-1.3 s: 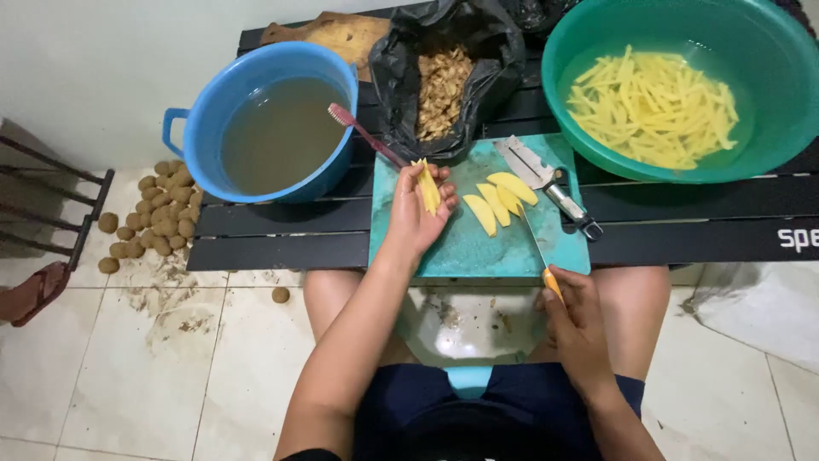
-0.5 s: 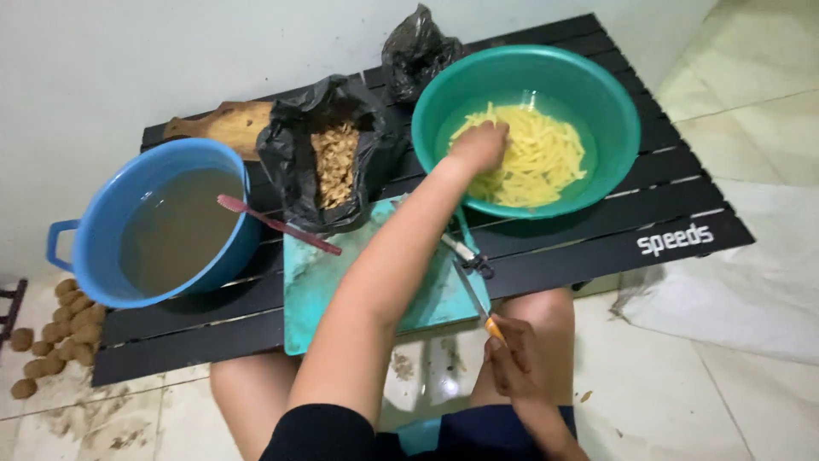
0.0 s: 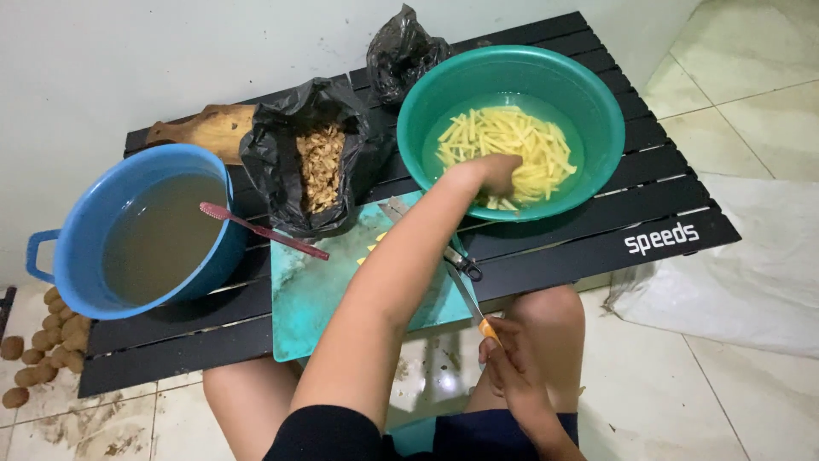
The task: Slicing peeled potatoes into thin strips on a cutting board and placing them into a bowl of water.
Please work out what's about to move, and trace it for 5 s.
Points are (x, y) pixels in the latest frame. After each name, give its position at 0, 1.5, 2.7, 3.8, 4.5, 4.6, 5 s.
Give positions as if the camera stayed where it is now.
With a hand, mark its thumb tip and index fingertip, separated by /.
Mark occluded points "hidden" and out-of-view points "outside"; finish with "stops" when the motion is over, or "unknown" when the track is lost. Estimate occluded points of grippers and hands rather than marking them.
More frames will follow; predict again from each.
orange-handled knife: (479, 315) (437, 319) (396, 328) (359, 340) (354, 333) (359, 338) (353, 328)
peeled potato slice: (373, 276) (373, 276) (337, 301) stops
left hand: (504, 195)/(522, 165) (382, 205)/(387, 196) (341, 312)/(336, 303) (347, 309)/(345, 306) stops
right hand: (494, 340)/(485, 324) (451, 343)/(446, 324) (407, 351)/(403, 325) (367, 366)/(365, 350) (359, 357)/(359, 342) (366, 361)/(367, 348) (358, 350)/(359, 335)

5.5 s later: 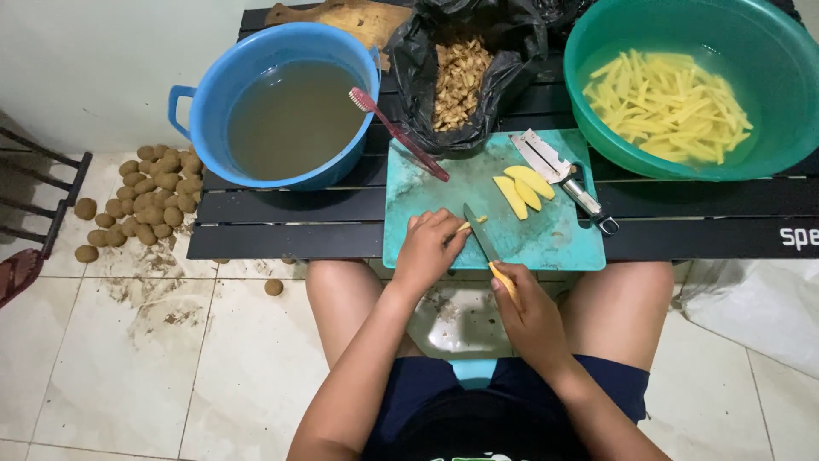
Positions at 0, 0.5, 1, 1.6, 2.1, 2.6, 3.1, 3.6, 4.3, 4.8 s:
orange-handled knife: (490, 257) (486, 248) (484, 243) (487, 245) (486, 243) (489, 241) (513, 239) (500, 261) stops
right hand: (496, 281)/(492, 268) (492, 271)/(490, 255) (488, 262)/(486, 250) (492, 266)/(491, 252) (487, 262)/(486, 250) (490, 260)/(488, 250) (522, 262)/(519, 247) (506, 288)/(502, 273) (506, 288)/(503, 274) (504, 295)/(499, 279)

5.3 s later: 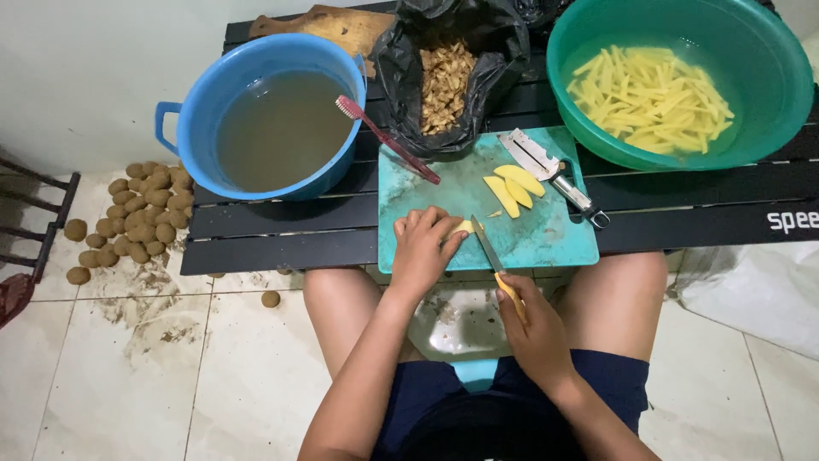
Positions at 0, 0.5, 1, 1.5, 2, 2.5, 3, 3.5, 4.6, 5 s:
orange-handled knife: (496, 268) (496, 268) (494, 260) (520, 262) (537, 260) (560, 260) (546, 274) (523, 260) (497, 181) (533, 230)
left hand: (466, 234)/(461, 224) (466, 236)/(462, 225) (467, 235)/(462, 225) (467, 236)/(460, 224) (469, 234)/(460, 225) (492, 217)/(488, 216) (489, 211)/(485, 213) (494, 214)/(488, 215) (437, 220)/(437, 213) (453, 236)/(445, 219)
right hand: (503, 296)/(498, 280) (502, 295)/(497, 280) (497, 278)/(492, 265) (525, 283)/(521, 268) (535, 286)/(538, 269) (552, 287)/(558, 269) (550, 301)/(544, 284) (523, 284)/(520, 263) (514, 182)/(511, 175) (553, 237)/(550, 229)

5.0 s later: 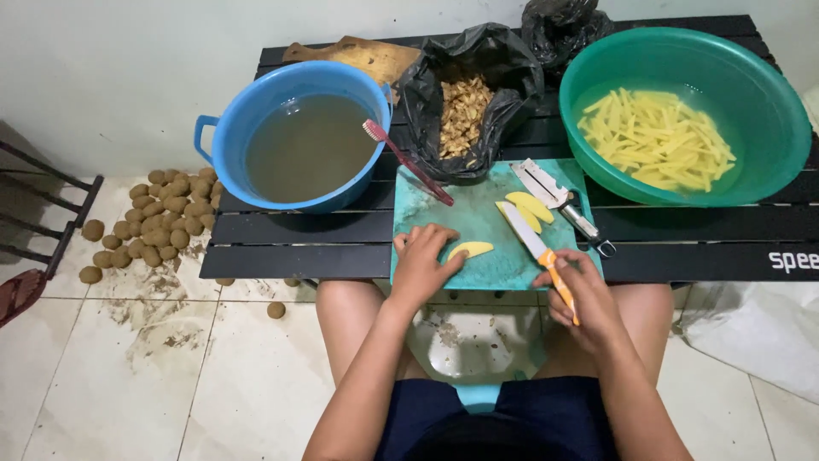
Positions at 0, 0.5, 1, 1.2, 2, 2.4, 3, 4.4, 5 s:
orange-handled knife: (541, 254) (526, 291) (505, 310) (524, 301) (519, 282) (515, 276) (493, 239) (513, 280) (533, 285)
left hand: (463, 255)/(457, 239) (454, 247)/(463, 235) (442, 237)/(450, 230) (470, 250)/(444, 249) (459, 251)/(455, 241) (470, 258)/(465, 242) stops
right hand: (560, 261)/(557, 254) (538, 304)/(536, 291) (519, 333)/(512, 317) (536, 322)/(532, 309) (528, 302)/(525, 286) (524, 300)/(521, 281) (506, 257)/(499, 235) (528, 299)/(520, 290) (545, 301)/(538, 287)

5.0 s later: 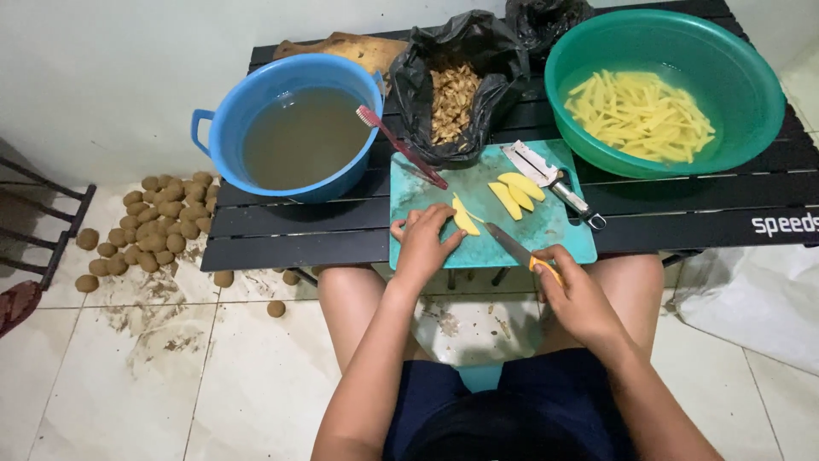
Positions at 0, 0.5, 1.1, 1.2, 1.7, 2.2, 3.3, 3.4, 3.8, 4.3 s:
orange-handled knife: (526, 257) (505, 254) (478, 221) (475, 218) (473, 219) (502, 254) (477, 225) (474, 222) (474, 223) (495, 251)
right hand: (538, 271)/(531, 259) (510, 272)/(506, 255) (488, 236)/(479, 223) (486, 238)/(478, 227) (486, 240)/(478, 232) (526, 284)/(512, 261) (484, 243)/(476, 231) (485, 242)/(477, 231) (485, 243)/(477, 232) (517, 277)/(503, 257)

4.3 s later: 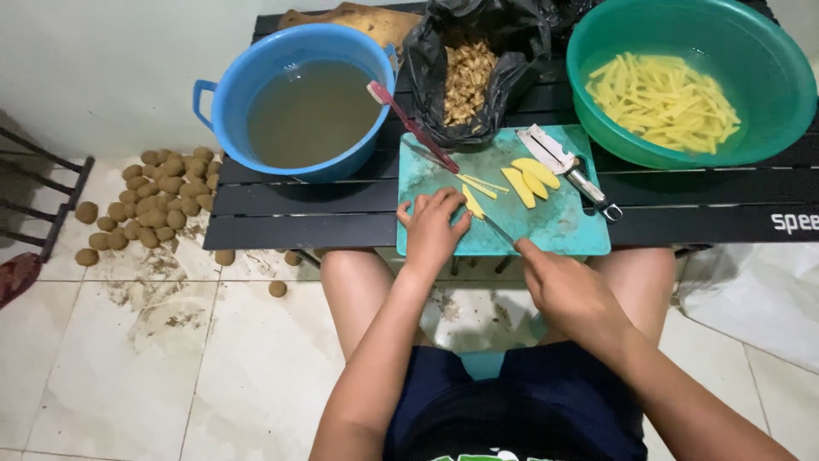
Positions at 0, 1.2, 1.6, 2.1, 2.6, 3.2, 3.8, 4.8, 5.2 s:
orange-handled knife: (509, 241) (495, 225) (488, 221) (498, 233) (533, 253) (538, 222) (573, 237) (562, 243) (524, 251)
peeled potato slice: (472, 202) (474, 204) (474, 204) (475, 196) (478, 193) (478, 193) (485, 195) (478, 206) (459, 173)
left hand: (468, 213)/(463, 204) (465, 212)/(463, 207) (466, 212)/(465, 204) (466, 211)/(464, 206) (466, 215)/(463, 210) (460, 215)/(462, 210) (477, 207)/(485, 176) (478, 223)/(470, 206) (466, 184)/(458, 186)
right hand: (532, 269)/(517, 247) (503, 244)/(497, 230) (497, 241)/(490, 219) (517, 276)/(511, 263) (548, 269)/(540, 250) (548, 244)/(544, 224) (589, 256)/(583, 236) (577, 260)/(573, 241) (539, 267)/(524, 254)

